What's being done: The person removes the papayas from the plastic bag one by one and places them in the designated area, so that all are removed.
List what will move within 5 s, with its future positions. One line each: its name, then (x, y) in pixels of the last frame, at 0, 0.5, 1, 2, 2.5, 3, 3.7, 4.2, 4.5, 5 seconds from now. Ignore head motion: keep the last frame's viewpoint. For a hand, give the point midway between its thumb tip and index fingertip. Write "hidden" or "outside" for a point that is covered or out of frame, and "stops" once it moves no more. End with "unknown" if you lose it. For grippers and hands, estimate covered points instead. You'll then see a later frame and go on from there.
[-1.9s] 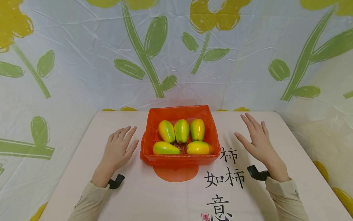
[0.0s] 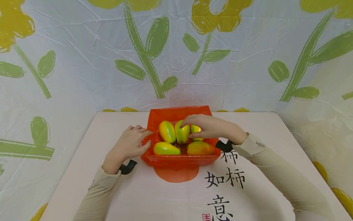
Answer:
yellow-green papaya: (200, 149) (200, 149) (200, 149) (196, 149) (195, 146) (196, 143) (201, 138) (208, 134) (215, 129) (229, 124)
right hand: (186, 134) (186, 146) (192, 152) (192, 154) (193, 147) (195, 141) (206, 136) (216, 131) (223, 125) (236, 116)

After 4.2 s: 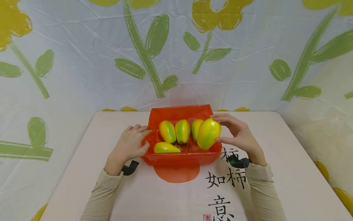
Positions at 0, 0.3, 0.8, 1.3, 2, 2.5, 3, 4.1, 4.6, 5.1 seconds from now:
yellow-green papaya: (208, 133) (216, 129) (230, 123) (235, 119) (230, 126) stops
right hand: (217, 131) (224, 125) (237, 116) (242, 109) (235, 117) (233, 120) (228, 128) (233, 127) (235, 123) (238, 115)

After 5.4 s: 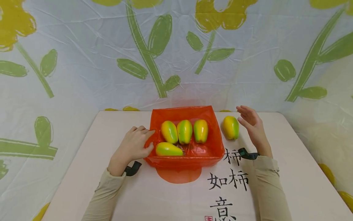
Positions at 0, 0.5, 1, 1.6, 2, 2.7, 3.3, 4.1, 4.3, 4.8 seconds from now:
right hand: (241, 113) (229, 104) (214, 95) (187, 98) (169, 113) (166, 148) (163, 150) (164, 150) (165, 150) (166, 146)

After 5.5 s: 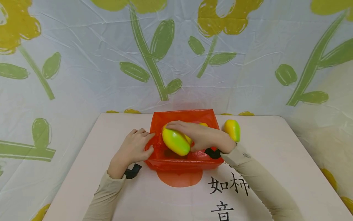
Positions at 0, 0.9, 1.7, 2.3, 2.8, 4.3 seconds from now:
yellow-green papaya: (176, 141) (198, 133) (221, 128) (234, 123) (247, 123) (249, 132)
right hand: (178, 139) (203, 133) (226, 128) (239, 125) (251, 124) (255, 133)

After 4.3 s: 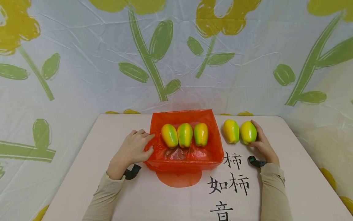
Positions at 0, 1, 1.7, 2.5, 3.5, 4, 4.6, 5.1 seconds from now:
right hand: (254, 133) (252, 133) (252, 133) (252, 134) (252, 133) (255, 129) (253, 121) (247, 117)

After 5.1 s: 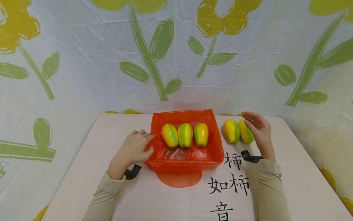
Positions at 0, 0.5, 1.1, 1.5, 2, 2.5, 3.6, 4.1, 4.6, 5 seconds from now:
right hand: (247, 117) (239, 112) (218, 108) (202, 110) (195, 120) (198, 130) (199, 136) stops

